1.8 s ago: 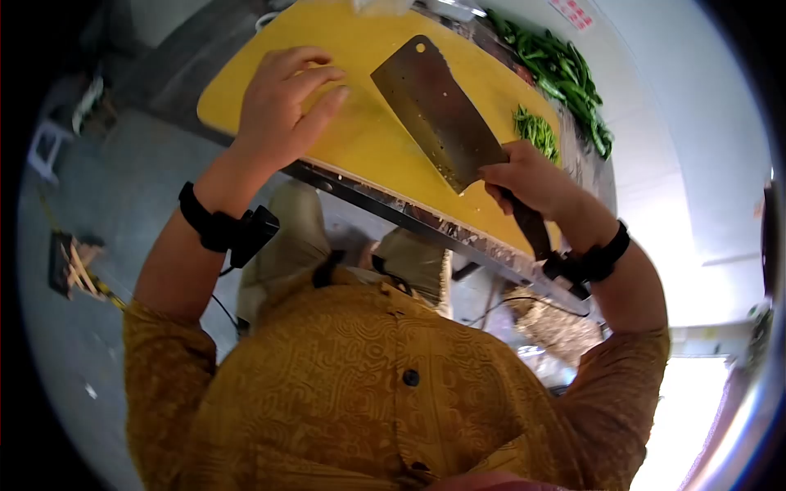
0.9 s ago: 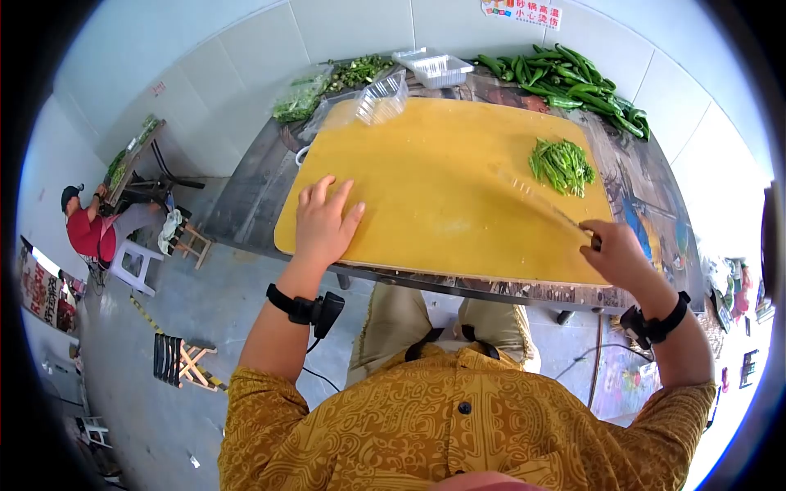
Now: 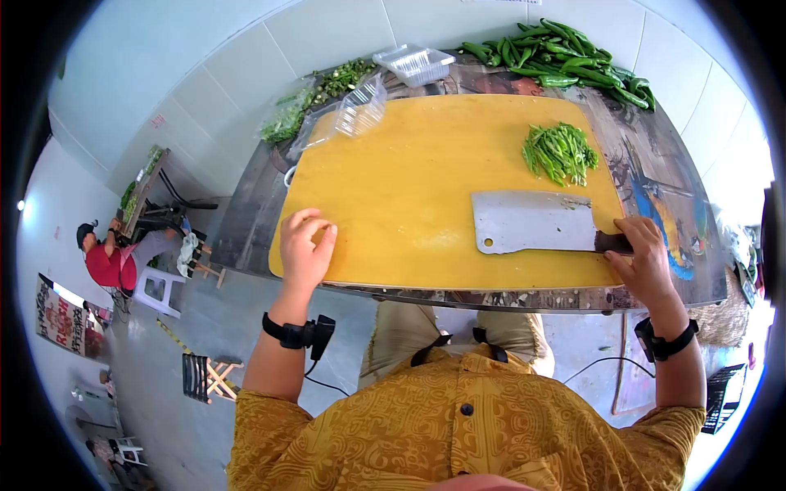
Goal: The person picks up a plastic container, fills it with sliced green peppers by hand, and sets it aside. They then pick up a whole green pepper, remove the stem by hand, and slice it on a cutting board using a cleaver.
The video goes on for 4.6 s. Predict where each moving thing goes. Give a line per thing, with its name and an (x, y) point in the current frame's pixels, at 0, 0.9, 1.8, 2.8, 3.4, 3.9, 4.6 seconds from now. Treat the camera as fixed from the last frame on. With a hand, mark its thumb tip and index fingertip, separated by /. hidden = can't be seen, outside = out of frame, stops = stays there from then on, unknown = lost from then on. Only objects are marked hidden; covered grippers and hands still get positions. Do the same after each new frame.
steel cleaver: (544, 225) (548, 172) (503, 240) (535, 230) (534, 227) (534, 231) (501, 93)
clear plastic clamshell container: (346, 113) (346, 113) (346, 113) (353, 110) (356, 109) (353, 193) (386, 197)
left hand: (331, 230)/(325, 226) (335, 232)/(328, 223) (322, 256)/(317, 235) (347, 138)/(338, 123) (375, 130)/(370, 128) (345, 258)/(349, 249) (360, 259)/(364, 255)
right hand: (611, 258)/(620, 226) (622, 213)/(634, 195) (575, 274)/(593, 251) (597, 268)/(613, 246) (594, 268)/(610, 247) (598, 268)/(609, 247) (563, 110)/(581, 105)

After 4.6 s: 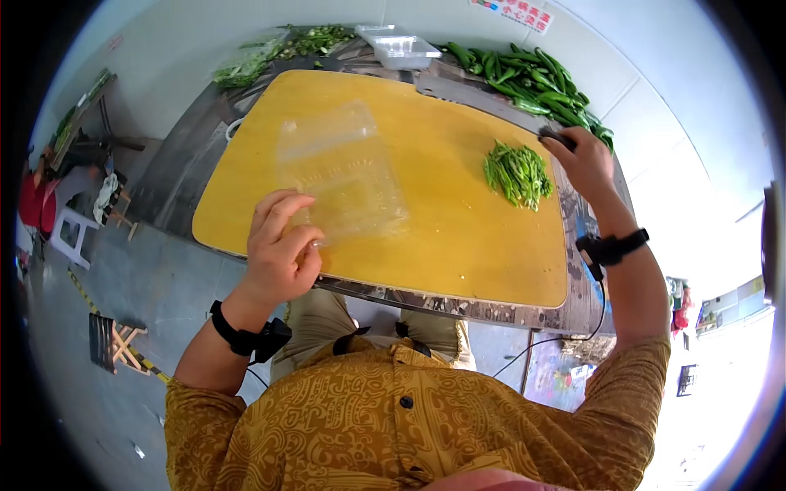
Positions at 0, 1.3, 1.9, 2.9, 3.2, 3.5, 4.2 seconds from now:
steel cleaver: (489, 104) (408, 99) stops
clear plastic clamshell container: (341, 176) (370, 196) (425, 219) (407, 196) (403, 196) (401, 194) (397, 195)
left hand: (305, 241)/(312, 238) (333, 261)/(343, 259) (384, 281)/(384, 247) (365, 257)/(373, 220) (364, 259)/(371, 228) (364, 260)/(368, 228) (366, 263)/(372, 236)
right hand: (544, 140)/(560, 141) (448, 256)/(434, 217) (472, 286)/(468, 265) (517, 163)/(530, 148) (491, 167)/(519, 152) (493, 167)/(516, 153) (507, 173)/(512, 154)

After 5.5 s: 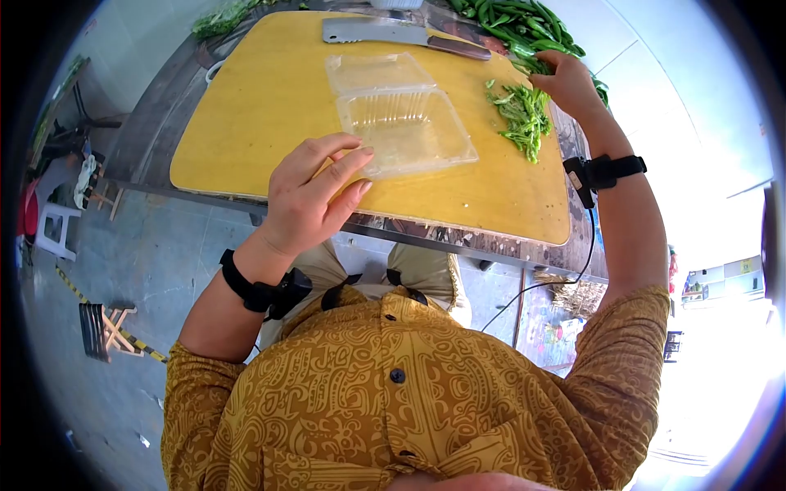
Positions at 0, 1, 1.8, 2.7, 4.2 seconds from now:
sliced green peppers: (531, 71) (400, 143) stops
right hand: (532, 78)/(535, 58) (528, 99)/(531, 84) (514, 129)/(523, 104) (538, 75)/(539, 59) (473, 205)/(476, 201)

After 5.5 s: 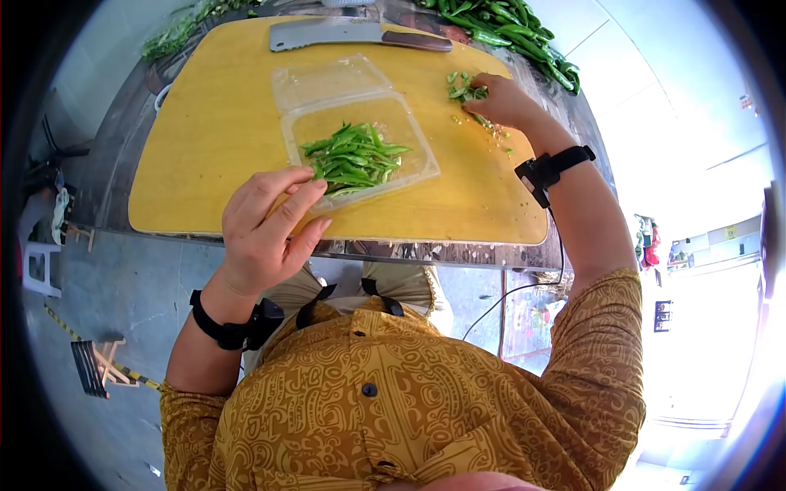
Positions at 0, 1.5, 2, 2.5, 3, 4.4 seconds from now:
right hand: (467, 106)/(472, 83) (383, 124)/(363, 103) (388, 110)/(363, 93) (387, 111)/(352, 100) (469, 100)/(465, 96) (479, 116)/(491, 86)

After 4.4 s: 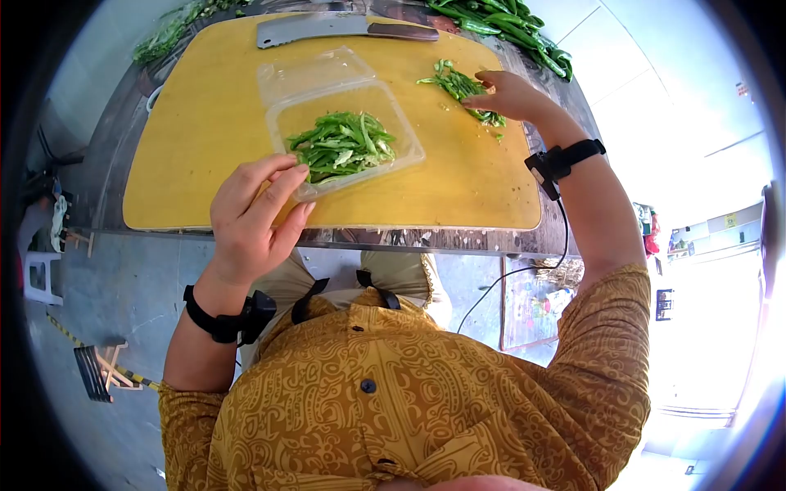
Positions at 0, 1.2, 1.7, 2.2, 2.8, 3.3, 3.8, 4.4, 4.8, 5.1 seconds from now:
clear plastic clamshell container: (336, 120) (326, 124) (317, 130) (313, 121) (313, 125) (333, 120) stops
sliced green peppers: (341, 145) (341, 145) (339, 136) (322, 153) (338, 145) stops
right hand: (468, 102)/(480, 73) (494, 64)/(495, 56) (344, 114)/(340, 91) (342, 145)/(324, 149) (349, 122)/(320, 112) (457, 54)/(445, 42) (502, 80)/(487, 68) (513, 85)/(500, 74) (497, 87)/(483, 78) (442, 66)/(444, 54)

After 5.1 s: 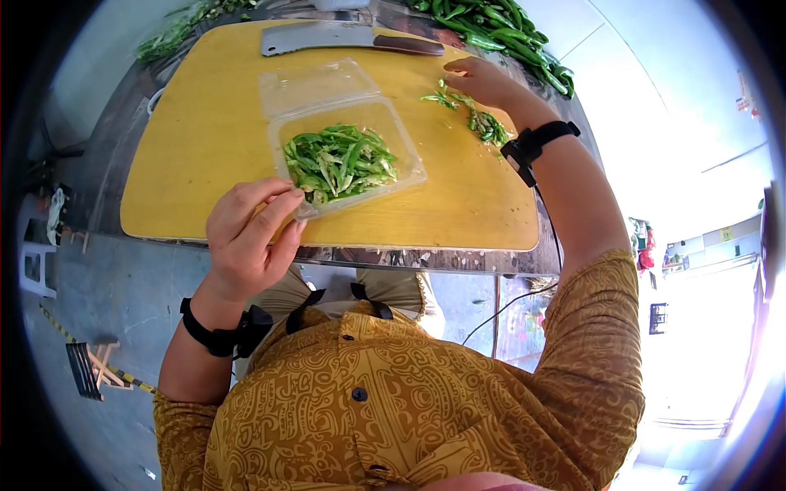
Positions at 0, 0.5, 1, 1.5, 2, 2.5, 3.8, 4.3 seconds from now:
right hand: (446, 82)/(447, 70) (460, 109)/(461, 104) (460, 95)/(445, 83) (492, 106)/(472, 100) (466, 104)/(445, 97) (476, 145)/(442, 116) (491, 147)/(477, 114) (492, 125)/(485, 115)

